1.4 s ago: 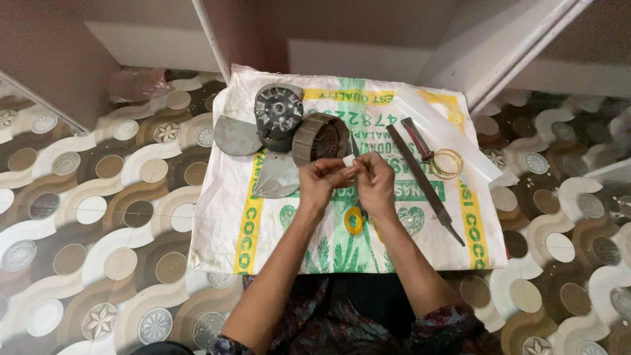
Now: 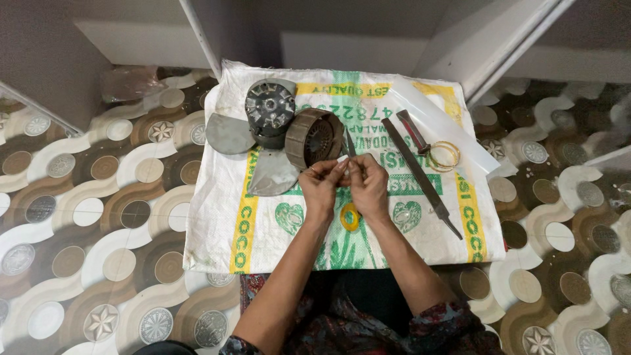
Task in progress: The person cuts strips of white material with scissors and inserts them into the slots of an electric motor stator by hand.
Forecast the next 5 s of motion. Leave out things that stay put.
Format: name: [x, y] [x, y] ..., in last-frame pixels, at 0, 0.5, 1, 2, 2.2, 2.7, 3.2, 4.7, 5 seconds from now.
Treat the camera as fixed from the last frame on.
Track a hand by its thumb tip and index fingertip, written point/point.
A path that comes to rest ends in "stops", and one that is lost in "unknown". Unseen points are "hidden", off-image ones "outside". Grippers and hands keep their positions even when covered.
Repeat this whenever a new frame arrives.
left hand: [342, 164]/[342, 163] [340, 162]/[340, 161] [336, 159]/[335, 160] [341, 165]/[339, 156] [339, 164]/[338, 157] [337, 165]/[337, 156] [337, 161]/[335, 156] [332, 154]/[330, 148] [335, 156]/[334, 148]
right hand: [351, 161]/[347, 167] [351, 161]/[347, 162] [347, 214]/[369, 200] [357, 222]/[363, 193] [357, 219]/[362, 192] [356, 221]/[363, 189] [351, 215]/[357, 184] [352, 238]/[365, 200] [350, 238]/[362, 200]

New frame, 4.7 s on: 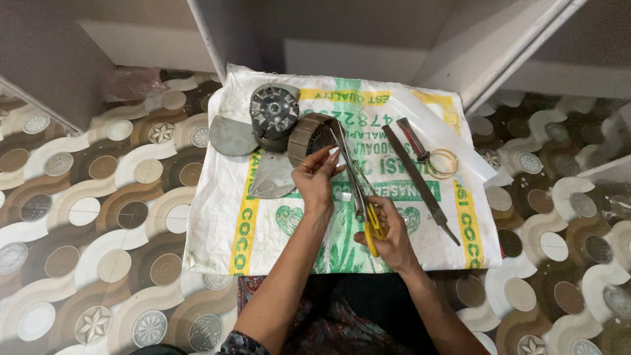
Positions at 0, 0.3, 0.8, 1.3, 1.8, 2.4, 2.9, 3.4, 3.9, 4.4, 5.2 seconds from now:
yellow-handled scissors: [357, 191] [356, 189] [358, 189] [359, 188] [362, 186] [369, 190] [363, 177] [367, 175] [367, 169] stops
small white insulation strip: [335, 154] [337, 155] [339, 155] [339, 153] [346, 159] [349, 157] [344, 157] [340, 159] [342, 155] [341, 158] [347, 160]
left hand: [334, 155]/[332, 148] [337, 157]/[336, 148] [338, 157]/[337, 149] [336, 156]/[335, 148] [339, 159]/[340, 151] [344, 155]/[344, 149] [339, 158]/[337, 149] [338, 161]/[333, 147] [333, 157]/[333, 154] [333, 160]/[333, 156] [340, 164]/[345, 158]
right hand: [353, 237]/[365, 200] [351, 237]/[363, 200] [354, 235]/[362, 199] [358, 234]/[364, 199] [355, 232]/[364, 195] [358, 222]/[368, 196] [360, 212]/[370, 186] [364, 206]/[373, 185] [345, 194]/[349, 181] [346, 191]/[350, 189] [354, 160]/[360, 152]

